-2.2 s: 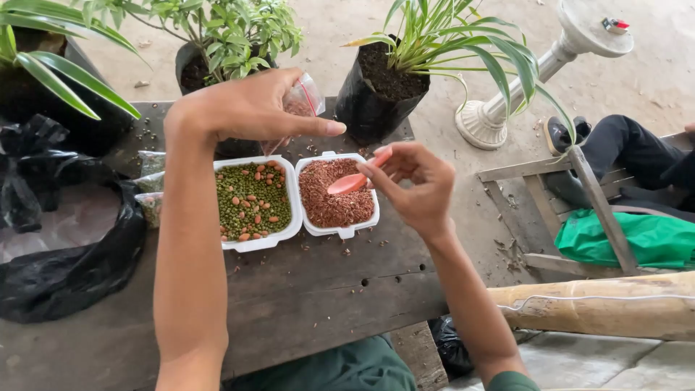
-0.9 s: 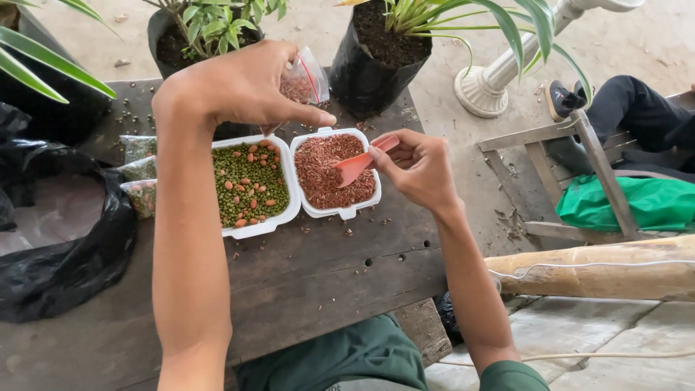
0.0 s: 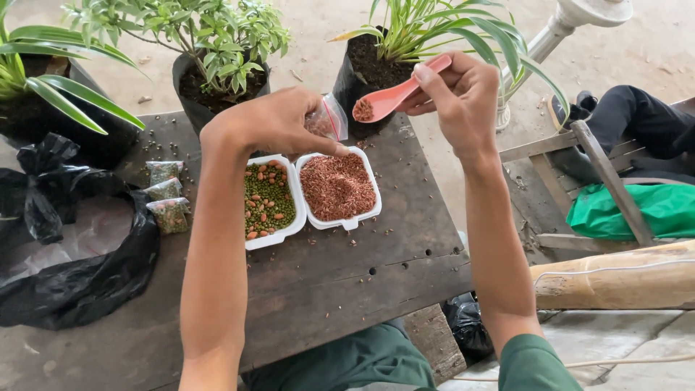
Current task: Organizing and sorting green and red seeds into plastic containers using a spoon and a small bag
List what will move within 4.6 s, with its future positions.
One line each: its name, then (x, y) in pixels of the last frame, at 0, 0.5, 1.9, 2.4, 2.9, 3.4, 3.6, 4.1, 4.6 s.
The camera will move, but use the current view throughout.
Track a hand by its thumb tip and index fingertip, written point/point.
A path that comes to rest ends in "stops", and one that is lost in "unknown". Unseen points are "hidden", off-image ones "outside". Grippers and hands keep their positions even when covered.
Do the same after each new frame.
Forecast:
pink plastic spoon: (400, 93) (373, 100) (391, 164) (389, 168) (436, 116) (402, 122) (386, 128) (422, 128) (352, 174)
small zip bag of red seeds: (325, 119) (346, 121) (312, 98) (329, 101) (353, 125) (369, 139) (356, 143) (340, 117) (333, 96)
left hand: (348, 154)/(315, 151) (373, 148)/(317, 150) (343, 129)/(313, 138) (365, 128)/(305, 120) (365, 153)/(326, 131) (367, 176)/(357, 151) (356, 169)/(377, 148) (346, 158)/(362, 124) (350, 130)/(365, 113)
right hand: (416, 68)/(410, 76) (379, 83)/(383, 94) (407, 151)/(408, 161) (404, 153)/(401, 161) (462, 91)/(453, 107) (417, 110)/(415, 113) (398, 130)/(396, 132) (445, 121)/(440, 117) (361, 188)/(351, 180)

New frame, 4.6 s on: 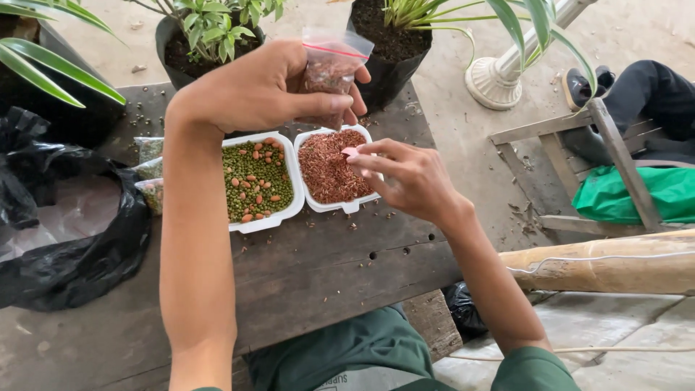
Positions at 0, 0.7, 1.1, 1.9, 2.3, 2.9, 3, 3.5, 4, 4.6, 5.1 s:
small zip bag of red seeds: (330, 67) (361, 191) (343, 199) (346, 242) (348, 239) (337, 211) (333, 214) (314, 215) (330, 211) (321, 207) (320, 222)
left hand: (349, 107)/(367, 87) (376, 182)/(404, 174) (346, 172)/(352, 175) (346, 240)/(330, 245) (350, 232)/(340, 232) (328, 195)/(327, 188) (333, 211)/(330, 204) (327, 228)/(319, 206) (342, 233)/(329, 196) (339, 225)/(322, 193) (311, 246)/(305, 190)
right hand: (361, 171)/(350, 162) (361, 214)/(356, 180) (338, 219)/(341, 218) (391, 208)/(382, 198) (373, 203)/(359, 198) (350, 198)/(339, 195) (337, 212)/(332, 183) (329, 213)/(326, 215) (337, 185)/(335, 189) (332, 197)/(335, 198) (332, 220)/(331, 222)

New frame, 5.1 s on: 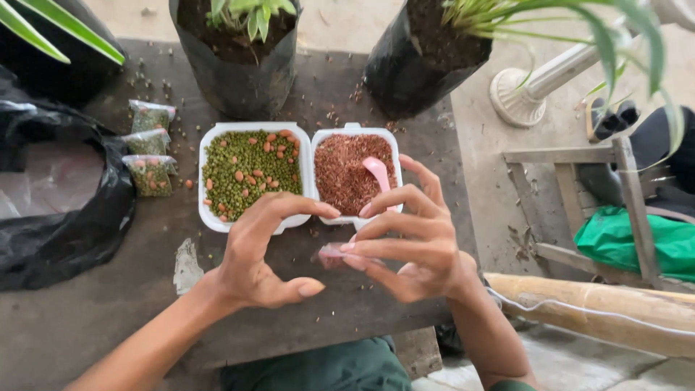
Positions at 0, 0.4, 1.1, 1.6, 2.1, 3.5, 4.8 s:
small zip bag of red seeds: (333, 256) (340, 272) (346, 262) (349, 258) (347, 259) (350, 245) (349, 259)
left hand: (321, 290)/(322, 216) (323, 273)/(332, 226) (340, 263)/(341, 258) (337, 260)/(339, 256) (331, 262)/(336, 257) (343, 275)/(330, 254) (337, 264)/(339, 255)
right hand: (348, 258)/(347, 258) (329, 276)/(329, 252) (346, 258)/(348, 254) (346, 254)/(347, 250) (343, 253)/(344, 253) (354, 249)/(378, 269) (346, 256)/(356, 256)

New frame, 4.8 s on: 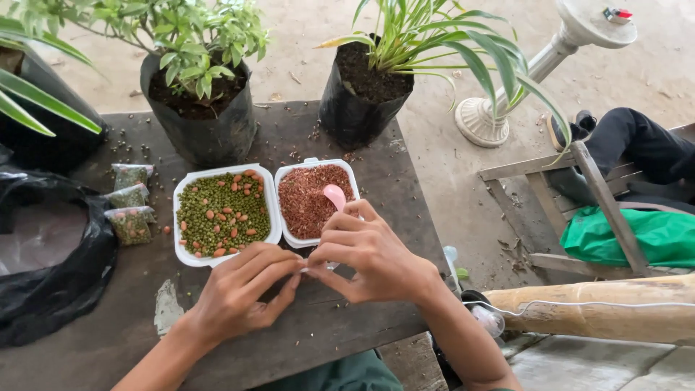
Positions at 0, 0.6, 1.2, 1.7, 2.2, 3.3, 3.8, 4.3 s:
small zip bag of red seeds: (309, 269) (305, 269) (299, 268) (302, 284) (304, 282) (301, 281) (297, 282) (295, 271)
left hand: (299, 275)/(300, 268) (290, 266)/(288, 263) (293, 275)/(291, 262) (294, 275)/(291, 260) (303, 280)/(302, 272) (294, 285)/(291, 278) (293, 276)/(291, 275) (287, 269)/(283, 271)

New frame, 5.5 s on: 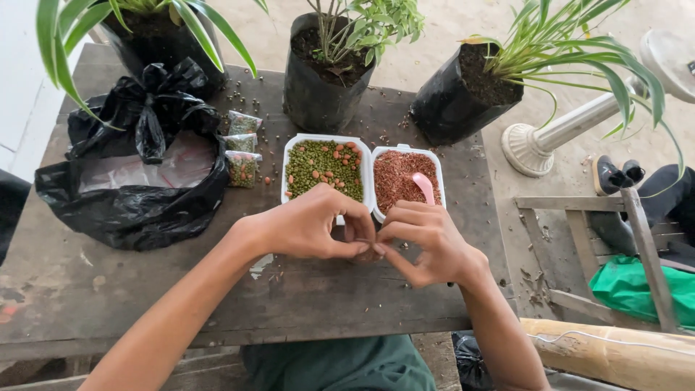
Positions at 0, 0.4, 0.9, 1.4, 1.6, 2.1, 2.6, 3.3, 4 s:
small zip bag of red seeds: (366, 250) (371, 253) (374, 255) (372, 246) (371, 246) (388, 225) (401, 234) (401, 208) (466, 155)
left hand: (369, 249)/(368, 248) (367, 250)/(369, 249) (374, 255)/(382, 239) (370, 253)/(378, 237) (372, 255)/(378, 241) (386, 252)/(395, 183) (399, 251)/(409, 230) (406, 227)/(408, 196) (482, 174)/(473, 154)
right hand: (374, 246)/(383, 248) (380, 245)/(389, 239) (383, 252)/(385, 255) (380, 245)/(383, 249) (380, 242)/(383, 247) (398, 218)/(400, 221) (403, 221)/(403, 213) (415, 229)/(420, 213) (477, 165)/(480, 149)

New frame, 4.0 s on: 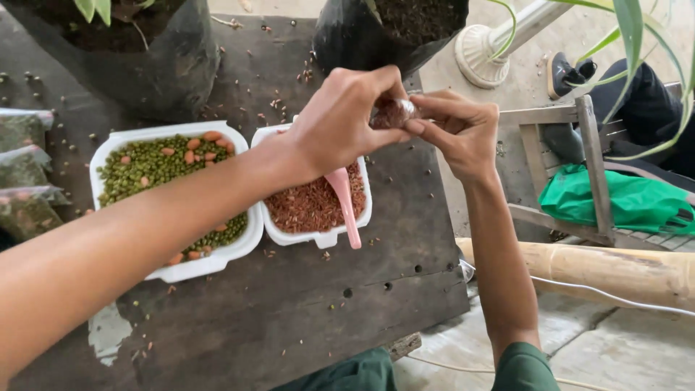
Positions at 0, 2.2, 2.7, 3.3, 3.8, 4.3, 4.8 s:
small zip bag of red seeds: (391, 114) (371, 103) stops

